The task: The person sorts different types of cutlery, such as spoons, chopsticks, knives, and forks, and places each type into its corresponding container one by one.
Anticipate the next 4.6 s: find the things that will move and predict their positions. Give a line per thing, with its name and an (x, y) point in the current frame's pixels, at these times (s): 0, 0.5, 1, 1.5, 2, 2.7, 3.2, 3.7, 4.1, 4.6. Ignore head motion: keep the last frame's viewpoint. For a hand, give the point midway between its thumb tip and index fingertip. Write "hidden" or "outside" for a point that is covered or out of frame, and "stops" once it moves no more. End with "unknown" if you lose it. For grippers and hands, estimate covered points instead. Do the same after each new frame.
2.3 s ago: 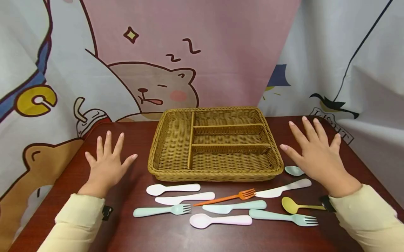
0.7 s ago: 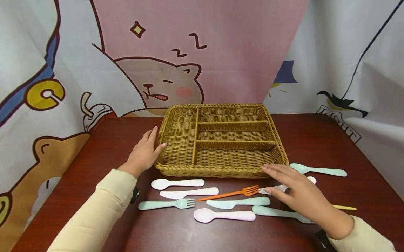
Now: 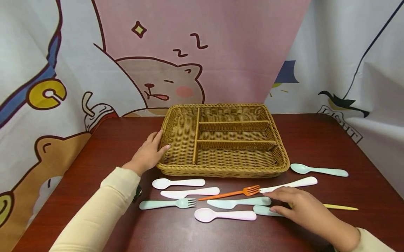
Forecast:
mint green plastic fork: (280, 213) (282, 213) (282, 214) (284, 203) (273, 160) (247, 149) (240, 152) (235, 157) (235, 159) (236, 163)
right hand: (272, 202) (276, 214) (278, 217) (280, 203) (269, 162) (246, 149) (238, 153) (232, 157) (232, 160) (233, 163)

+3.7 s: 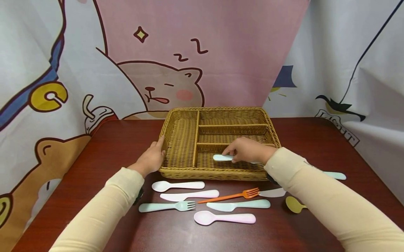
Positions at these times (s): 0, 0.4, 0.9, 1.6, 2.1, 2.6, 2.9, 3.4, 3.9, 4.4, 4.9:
mint green plastic fork: (234, 159) (235, 162) (235, 165) stops
orange plastic fork: (230, 197) (230, 197) (230, 197) (230, 197) (230, 197) (230, 197) (230, 197) (230, 197) (227, 197) (227, 198) (226, 188)
right hand: (232, 159) (232, 162) (233, 165) (233, 160) (236, 163) (230, 183) (229, 189) (228, 196) (229, 199) (230, 199) (231, 190)

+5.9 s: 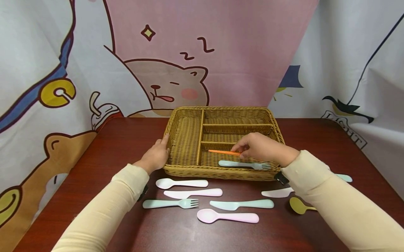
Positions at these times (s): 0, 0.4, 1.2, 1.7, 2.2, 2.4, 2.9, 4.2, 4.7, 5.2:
right hand: (240, 156) (239, 153) (238, 154) (237, 158) (238, 160) (237, 160) (233, 154) (201, 175) (188, 184) (182, 195)

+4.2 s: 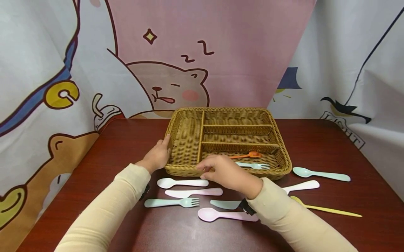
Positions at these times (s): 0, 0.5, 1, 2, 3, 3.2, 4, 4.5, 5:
mint green plastic fork: (172, 202) (172, 202) (172, 202) (172, 202) (173, 200) (176, 198) (199, 175) (215, 156) (226, 149)
right hand: (202, 174) (189, 183) (183, 194) (180, 204) (183, 201) (186, 199) (209, 176) (223, 158) (233, 150)

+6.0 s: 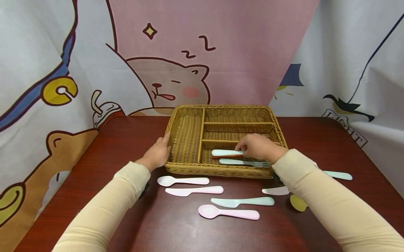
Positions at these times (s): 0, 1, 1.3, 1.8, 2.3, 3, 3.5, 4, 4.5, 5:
right hand: (245, 153) (245, 155) (248, 151) (251, 149) (252, 156) (248, 178) (246, 195) (242, 207) (242, 217) (243, 218)

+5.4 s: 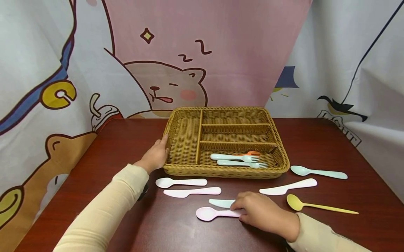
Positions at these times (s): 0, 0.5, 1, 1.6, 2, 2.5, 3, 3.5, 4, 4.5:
pink plastic spoon: (227, 213) (226, 200) (229, 171) (231, 143) (233, 132) (237, 124) (238, 120) (239, 119) (237, 120) (234, 122)
right hand: (240, 216) (240, 201) (244, 172) (246, 146) (248, 134) (252, 126) (254, 122) stops

